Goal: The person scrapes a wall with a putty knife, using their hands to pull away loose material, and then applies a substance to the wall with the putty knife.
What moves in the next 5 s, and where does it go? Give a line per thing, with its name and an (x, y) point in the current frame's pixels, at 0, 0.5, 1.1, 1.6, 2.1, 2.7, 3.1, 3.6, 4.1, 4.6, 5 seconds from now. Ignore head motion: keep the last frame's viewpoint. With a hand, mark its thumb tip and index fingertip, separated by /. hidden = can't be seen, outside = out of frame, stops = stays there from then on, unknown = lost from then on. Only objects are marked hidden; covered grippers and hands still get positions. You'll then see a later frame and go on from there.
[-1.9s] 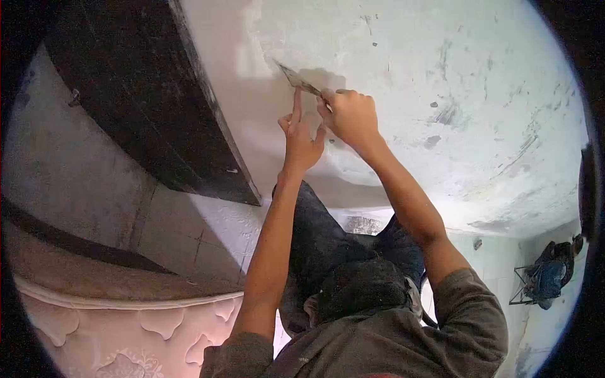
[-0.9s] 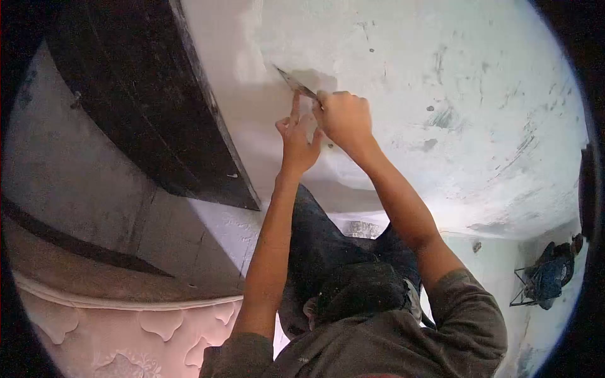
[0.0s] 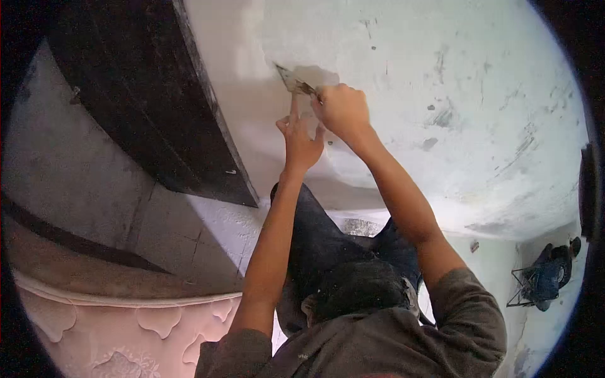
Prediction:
metal putty knife: (298, 84) (302, 82) (300, 89) (299, 94) (307, 93) (304, 102) (305, 104) (302, 101) (299, 108) (309, 109) (312, 104)
left hand: (321, 128)/(315, 110) (323, 127)/(317, 116) (320, 130)/(314, 109) (325, 130)/(320, 119) (320, 128)/(312, 114) (329, 133)/(322, 117) (322, 130)/(316, 115) (321, 129)/(316, 118) (298, 125)/(294, 116) (288, 128)/(283, 119) (296, 131)/(291, 118)
right hand: (319, 97)/(327, 99) (323, 97)/(331, 100) (318, 103)/(327, 103) (321, 106)/(327, 105) (327, 106)/(336, 108) (325, 115)/(334, 115) (323, 115)/(331, 116) (322, 119)/(330, 120) (318, 123)/(326, 126) (330, 124)/(335, 125) (334, 121)/(339, 122)

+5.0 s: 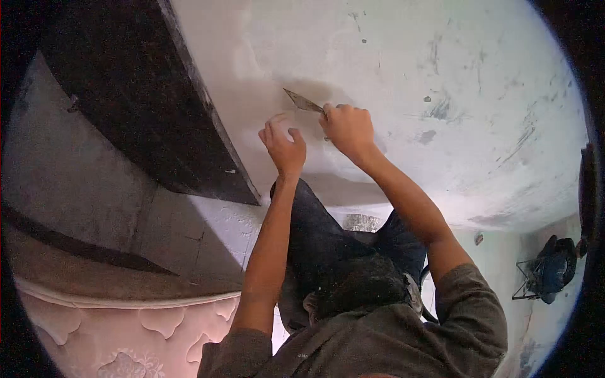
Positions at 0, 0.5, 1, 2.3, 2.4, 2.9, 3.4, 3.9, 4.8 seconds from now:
metal putty knife: (304, 102) (302, 106) (309, 108) (302, 99) (297, 99) (305, 96) (297, 98) (301, 104) (281, 101)
left hand: (290, 130)/(284, 117) (314, 145)/(301, 113) (315, 142)/(303, 111) (312, 141)/(295, 112) (312, 142)/(296, 113) (309, 142)/(292, 112) (311, 143)/(294, 113) (309, 141)/(291, 113) (325, 134)/(295, 111)
right hand: (328, 117)/(333, 118) (323, 119)/(332, 120) (319, 127)/(325, 126) (310, 116)/(315, 115) (308, 117)/(313, 116) (313, 113)/(320, 114) (311, 119)/(316, 114) (308, 122)/(316, 120) (298, 118)/(301, 112)

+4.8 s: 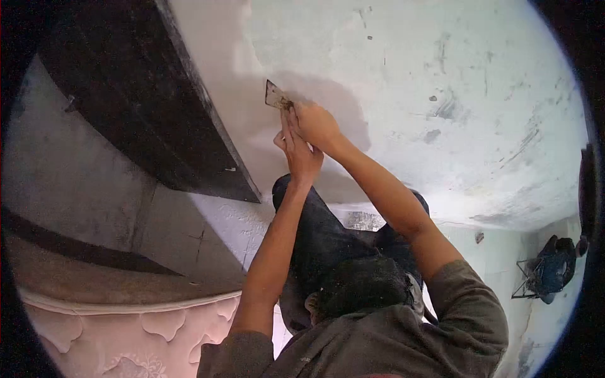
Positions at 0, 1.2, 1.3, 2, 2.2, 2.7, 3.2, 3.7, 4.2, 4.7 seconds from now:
metal putty knife: (281, 98) (294, 97) (287, 101) (284, 102) (292, 96) (302, 101) (306, 107) (303, 110) (315, 105) (302, 110)
left hand: (327, 133)/(296, 109) (317, 144)/(298, 112) (316, 144)/(297, 111) (313, 144)/(294, 112) (313, 143)/(295, 112) (314, 143)/(298, 112) (326, 149)/(314, 115) (329, 153)/(316, 123) stops
right hand: (299, 116)/(302, 110) (309, 110)/(318, 111) (306, 111)/(313, 112) (302, 113)/(310, 114) (309, 107)/(319, 109) (324, 112)/(330, 113) (324, 120)/(333, 121) (319, 124)/(326, 123) (330, 121)/(338, 125) (318, 124)/(325, 125)

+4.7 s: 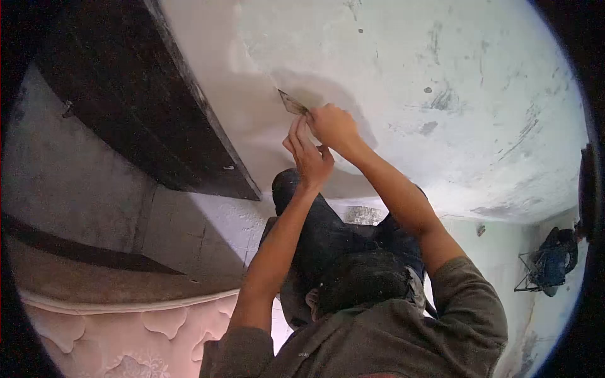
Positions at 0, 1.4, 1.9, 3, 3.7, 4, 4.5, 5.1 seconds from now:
metal putty knife: (295, 106) (348, 151) (343, 166) (342, 124) (349, 117) (354, 115) (329, 122) (314, 119)
left hand: (320, 147)/(305, 118) (286, 124)/(274, 114) (294, 128)/(267, 117) (312, 135)/(289, 114) (314, 138)/(291, 117) (314, 138)/(292, 116) (320, 138)/(308, 120) (344, 154)/(327, 126)
right hand: (312, 120)/(319, 120) (366, 169)/(364, 175) (363, 177)/(361, 187) (362, 136)/(370, 146) (366, 130)/(374, 143) (372, 128)/(381, 140) (347, 129)/(357, 137) (336, 129)/(345, 138)

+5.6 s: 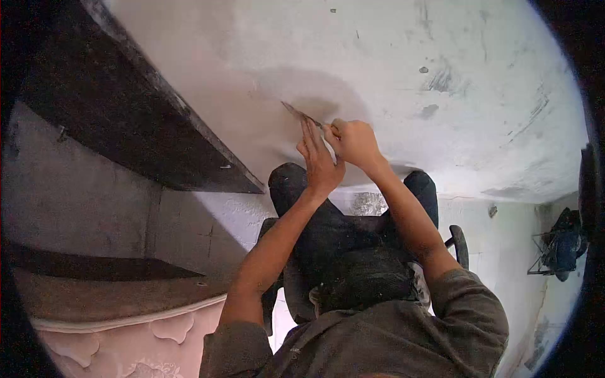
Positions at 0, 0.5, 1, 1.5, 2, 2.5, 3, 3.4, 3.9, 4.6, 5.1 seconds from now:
metal putty knife: (302, 116) (306, 113) (303, 120) (296, 113) (297, 112) (297, 112) (300, 107) (295, 116) (295, 112) (294, 109) (286, 104)
left hand: (336, 151)/(310, 120) (337, 152)/(310, 120) (335, 146)/(301, 119) (338, 142)/(311, 114) (334, 150)/(306, 121) (333, 149)/(306, 119) (334, 149)/(309, 120) (332, 151)/(309, 122) (325, 156)/(301, 125) (326, 154)/(301, 122) (323, 152)/(297, 121)
right hand: (327, 128)/(338, 133) (329, 135)/(339, 134) (317, 136)/(322, 130) (317, 125)/(322, 122) (319, 124)/(325, 124) (316, 127)/(322, 127) (316, 127)/(324, 125) (316, 131)/(323, 130) (313, 123)/(320, 124) (310, 118)/(318, 118) (307, 116)/(314, 115)

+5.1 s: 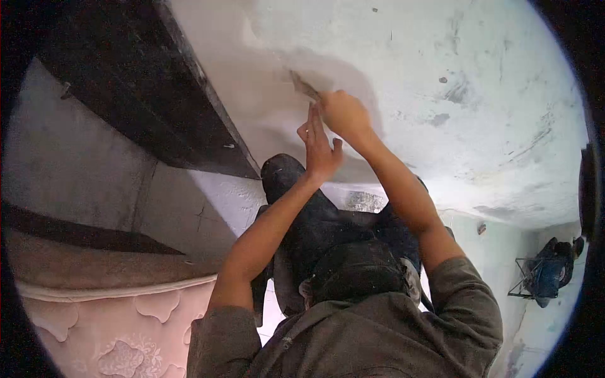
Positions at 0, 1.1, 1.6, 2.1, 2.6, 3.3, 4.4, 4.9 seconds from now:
metal putty knife: (306, 89) (318, 88) (325, 91) (318, 92) (305, 86) (310, 82) (309, 88) (309, 88)
left hand: (334, 142)/(314, 107) (281, 136)/(285, 155) (259, 135)/(240, 143) (294, 116)/(274, 101) (315, 124)/(299, 97) (316, 127)/(305, 103) stops
right hand: (326, 104)/(332, 104) (330, 101)/(337, 107) (337, 104)/(343, 109) (329, 105)/(337, 107) (317, 102)/(322, 98) (324, 100)/(329, 97) stops

